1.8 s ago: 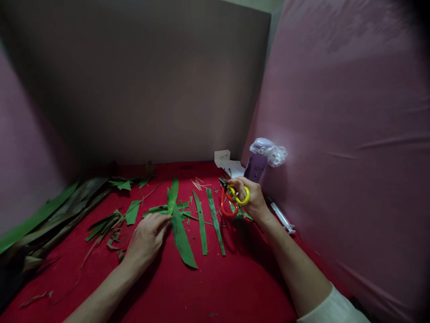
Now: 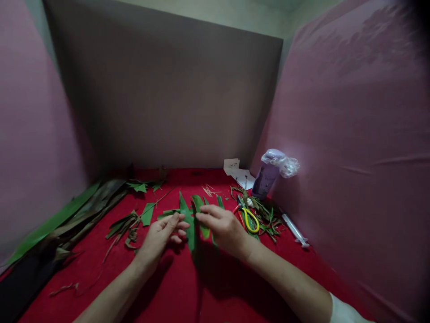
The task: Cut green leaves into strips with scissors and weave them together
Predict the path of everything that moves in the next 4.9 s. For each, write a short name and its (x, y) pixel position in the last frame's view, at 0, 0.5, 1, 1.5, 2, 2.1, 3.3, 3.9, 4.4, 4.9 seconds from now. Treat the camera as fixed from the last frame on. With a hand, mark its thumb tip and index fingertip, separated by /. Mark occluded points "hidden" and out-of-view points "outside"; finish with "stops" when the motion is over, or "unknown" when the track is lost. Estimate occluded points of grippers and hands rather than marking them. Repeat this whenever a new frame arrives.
green leaf with yellowish tip: (200, 216) (186, 235) (194, 224) (204, 221) (187, 215) (187, 215) (189, 228) (188, 234) (187, 234) (186, 225)
broad green leaf: (189, 228) (189, 228) (189, 228) (189, 228) (189, 228) (189, 228) (189, 228) (193, 247) (197, 247) (196, 240)
left hand: (181, 214)/(186, 218) (190, 229)/(190, 226) (188, 224)/(188, 226) (184, 221)/(185, 221) (187, 226)/(185, 231) (188, 227)/(182, 232) (192, 237)/(186, 243) (190, 241)/(183, 242) (189, 221)/(176, 230) (187, 214)/(176, 218)
right hand: (207, 221)/(196, 219) (198, 246)/(187, 242) (205, 205)/(209, 212) (207, 219)/(204, 222) (200, 217)/(186, 219) (207, 209)/(194, 208) (198, 241)/(201, 246) (193, 246)/(198, 248) (192, 245)/(197, 246) (192, 241)/(201, 242)

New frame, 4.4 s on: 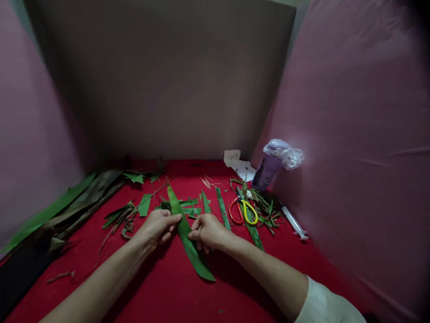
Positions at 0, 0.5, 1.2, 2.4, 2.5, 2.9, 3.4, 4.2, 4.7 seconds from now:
green leaf with yellowish tip: (183, 226) (182, 217) (186, 207) (169, 199) (169, 199) (168, 200) (165, 203) (164, 205) (175, 220)
broad green leaf: (189, 242) (188, 236) (190, 224) hidden hidden (167, 193) (161, 193) (161, 206) hidden
left hand: (185, 213)/(172, 222) (182, 206)/(171, 210) (186, 210)/(187, 212) (175, 205)/(173, 200) (175, 206)/(172, 200) (175, 206)/(172, 197) (168, 201)/(164, 201) (168, 202)/(163, 200) (179, 210)/(176, 208)
right hand: (189, 236)/(193, 238) (188, 233)/(197, 234) (190, 225)/(197, 219) (185, 226)/(193, 231) (185, 229)/(193, 230) (188, 232)/(193, 231) (188, 238)/(194, 237) (189, 234)/(193, 234) (191, 228)/(179, 219)

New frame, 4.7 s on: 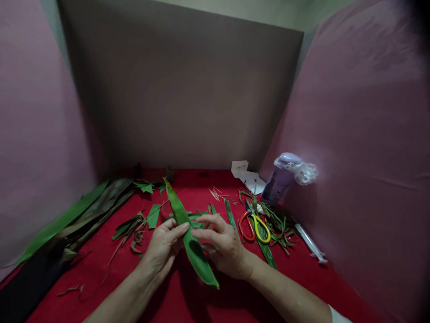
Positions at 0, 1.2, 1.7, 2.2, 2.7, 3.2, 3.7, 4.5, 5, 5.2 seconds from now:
red and yellow scissors: (253, 224) (253, 224) (253, 224) (253, 224) (253, 224) (253, 224) (253, 224) (259, 220) (241, 281) (241, 308)
green leaf with yellowish tip: (188, 235) (193, 230) (196, 230) (193, 229) (191, 233) (202, 247) (200, 247) (192, 246) (189, 244) (188, 242)
left hand: (192, 225)/(189, 222) (194, 227)/(199, 231) (192, 222)/(206, 228) (198, 230)/(200, 231) (195, 228)/(194, 229) (208, 242)/(208, 246) (204, 236)/(205, 238) (197, 234)/(194, 237) (195, 231)/(190, 233) (192, 230)/(188, 230)
right hand: (204, 245)/(193, 235) (200, 249)/(200, 252) (200, 250)/(206, 252) (199, 251)/(206, 253) (202, 229)/(203, 234) (202, 230)/(209, 233) (204, 222)/(207, 230) (259, 217)/(258, 209) (253, 290)/(235, 267) outside/(233, 308)

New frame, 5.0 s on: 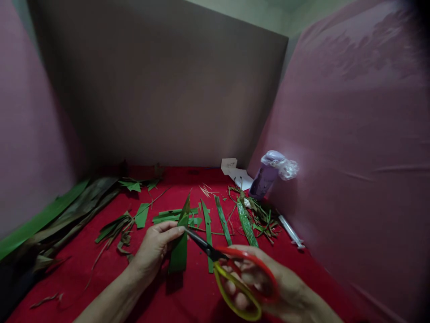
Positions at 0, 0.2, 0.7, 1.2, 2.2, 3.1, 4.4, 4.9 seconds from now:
red and yellow scissors: (232, 270) (231, 295) (228, 253) (220, 255) (221, 256) (219, 256) (234, 216) (234, 216)
green leaf with yellowish tip: (180, 240) (179, 239) (179, 246) (181, 251) (181, 252) (181, 252) (180, 237) (185, 235)
left hand: (186, 228)/(181, 230) (183, 227)/(179, 227) (187, 234)/(181, 235) (189, 240)/(184, 244) (189, 240)/(184, 246) (189, 240)/(184, 245) (180, 223)/(181, 225) (181, 224)/(183, 224)
right hand: (242, 277)/(226, 259) (242, 320)/(224, 296) (220, 283)/(222, 247) (209, 284)/(217, 251) (210, 284)/(217, 252) (207, 280)/(220, 254) (188, 243)/(195, 237) (188, 251)/(188, 237)

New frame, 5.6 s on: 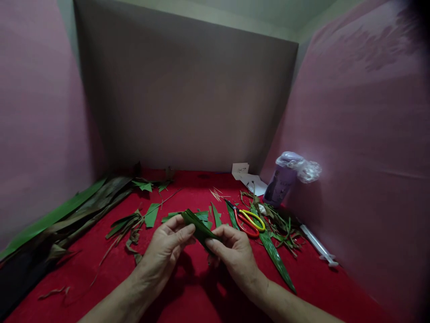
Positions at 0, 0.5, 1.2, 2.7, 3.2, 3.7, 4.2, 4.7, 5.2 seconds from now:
green leaf with yellowish tip: (201, 231) (196, 229) (200, 233) (201, 237) (202, 243) (204, 242) (204, 235) (203, 223) (202, 224)
left hand: (195, 226)/(195, 219) (194, 226)/(195, 219) (195, 231)/(196, 224) (197, 232)/(191, 228) (201, 242)/(197, 244) (202, 241)/(199, 241) (197, 236)/(194, 235) (199, 237)/(196, 214) (195, 229)/(194, 220)
right hand: (206, 240)/(211, 242) (204, 246)/(208, 232) (216, 239)/(220, 245) (213, 235)/(216, 237) (208, 245)/(208, 236) (210, 238)/(213, 239) (215, 232)/(218, 233) (221, 223)/(220, 221) (220, 224)/(218, 222)

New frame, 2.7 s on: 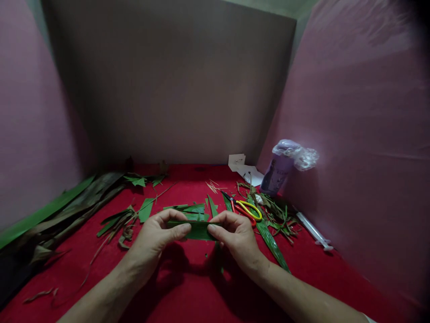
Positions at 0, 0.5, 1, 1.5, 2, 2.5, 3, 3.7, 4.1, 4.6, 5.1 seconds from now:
green leaf with yellowish tip: (196, 231) (197, 237) (199, 236) (199, 228) (198, 216) (196, 218) (201, 222) (197, 228) (203, 237) (202, 254) (203, 252)
left hand: (191, 226)/(184, 222) (196, 236)/(191, 238) (196, 235)/(193, 235) (192, 230)/(188, 228) (193, 231)/(190, 207) (189, 223)/(188, 214) (187, 223)/(184, 214) (183, 227)/(185, 214) (191, 232)/(201, 219) (192, 244)/(190, 254) (194, 247)/(193, 251)
right hand: (208, 228)/(211, 230) (203, 238)/(203, 229) (206, 231)/(209, 232) (210, 224)/(213, 226) (216, 215)/(215, 214) (215, 216)/(213, 214) (215, 211)/(207, 216) (216, 235)/(213, 238) (221, 239)/(216, 244) (220, 255)/(213, 255) (218, 249)/(213, 250)

